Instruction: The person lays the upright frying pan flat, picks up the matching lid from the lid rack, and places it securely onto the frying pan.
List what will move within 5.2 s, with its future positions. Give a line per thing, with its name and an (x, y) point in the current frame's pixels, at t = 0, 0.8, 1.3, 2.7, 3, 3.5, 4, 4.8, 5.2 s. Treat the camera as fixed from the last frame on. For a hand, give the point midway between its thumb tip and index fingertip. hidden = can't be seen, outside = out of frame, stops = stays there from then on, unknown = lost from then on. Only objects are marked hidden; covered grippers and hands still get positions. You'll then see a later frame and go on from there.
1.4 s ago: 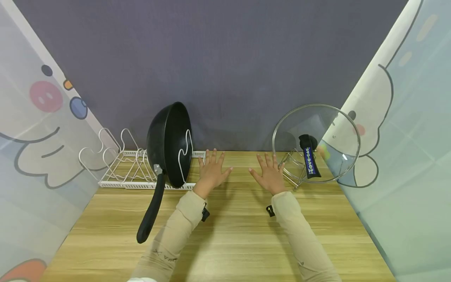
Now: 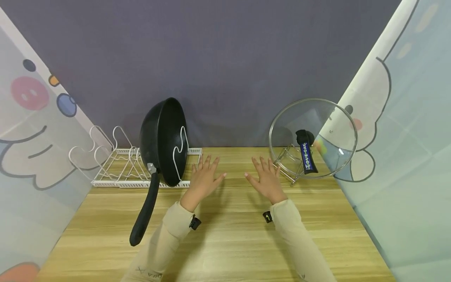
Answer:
left hand: (221, 166) (212, 177) (206, 180) (182, 190) (177, 193) (167, 197) (152, 200) (139, 182) (142, 182)
right hand: (249, 167) (242, 174) (238, 177) (226, 182) (224, 183) unknown

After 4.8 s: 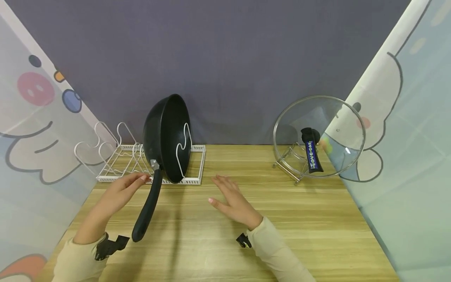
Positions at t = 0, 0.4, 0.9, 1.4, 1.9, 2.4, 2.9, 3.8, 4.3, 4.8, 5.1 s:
left hand: (142, 179) (145, 178) (154, 181) (161, 179) stops
right hand: (208, 191) (198, 198) (182, 206) (170, 213) (162, 215) (152, 217) (144, 212) (133, 204) stops

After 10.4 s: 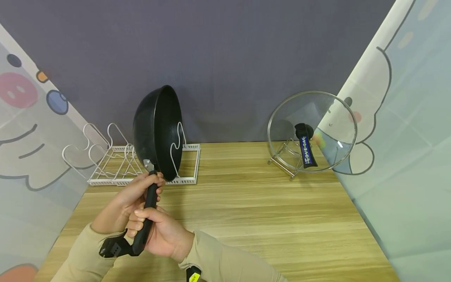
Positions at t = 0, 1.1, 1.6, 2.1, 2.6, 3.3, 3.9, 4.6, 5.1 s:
black frying pan: (157, 136) (157, 134) (157, 132) (155, 131) (154, 131) (154, 128) (152, 126) stops
right hand: (133, 219) (136, 220) (137, 222) (137, 224) (138, 224) (140, 224) stops

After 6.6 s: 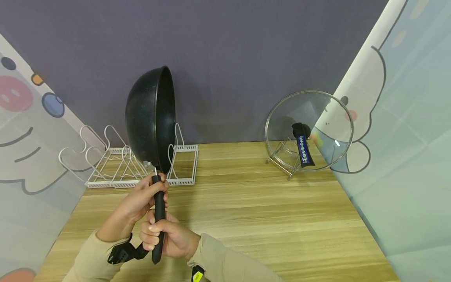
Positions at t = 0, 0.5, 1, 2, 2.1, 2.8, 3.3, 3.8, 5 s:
black frying pan: (151, 122) (150, 122) (150, 121) (147, 118) (147, 118) (145, 115) (146, 115) (145, 113) (144, 111)
right hand: (146, 232) (147, 233) (148, 234) (148, 235) (148, 235) (149, 236) (151, 238) stops

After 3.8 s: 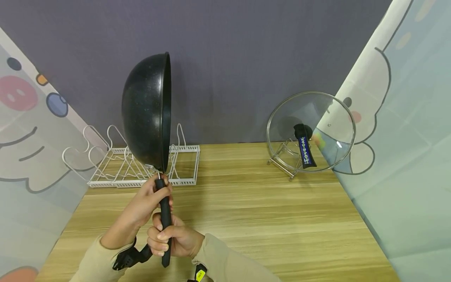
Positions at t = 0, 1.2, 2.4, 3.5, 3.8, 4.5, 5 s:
black frying pan: (148, 114) (147, 111) (150, 108) (159, 109) (159, 109) (164, 111) (167, 113)
left hand: (166, 189) (167, 190) (172, 191) (181, 194) (182, 195) (186, 196) (189, 195)
right hand: (153, 238) (155, 239) (160, 242) (170, 244) (170, 244) (175, 246) (178, 245)

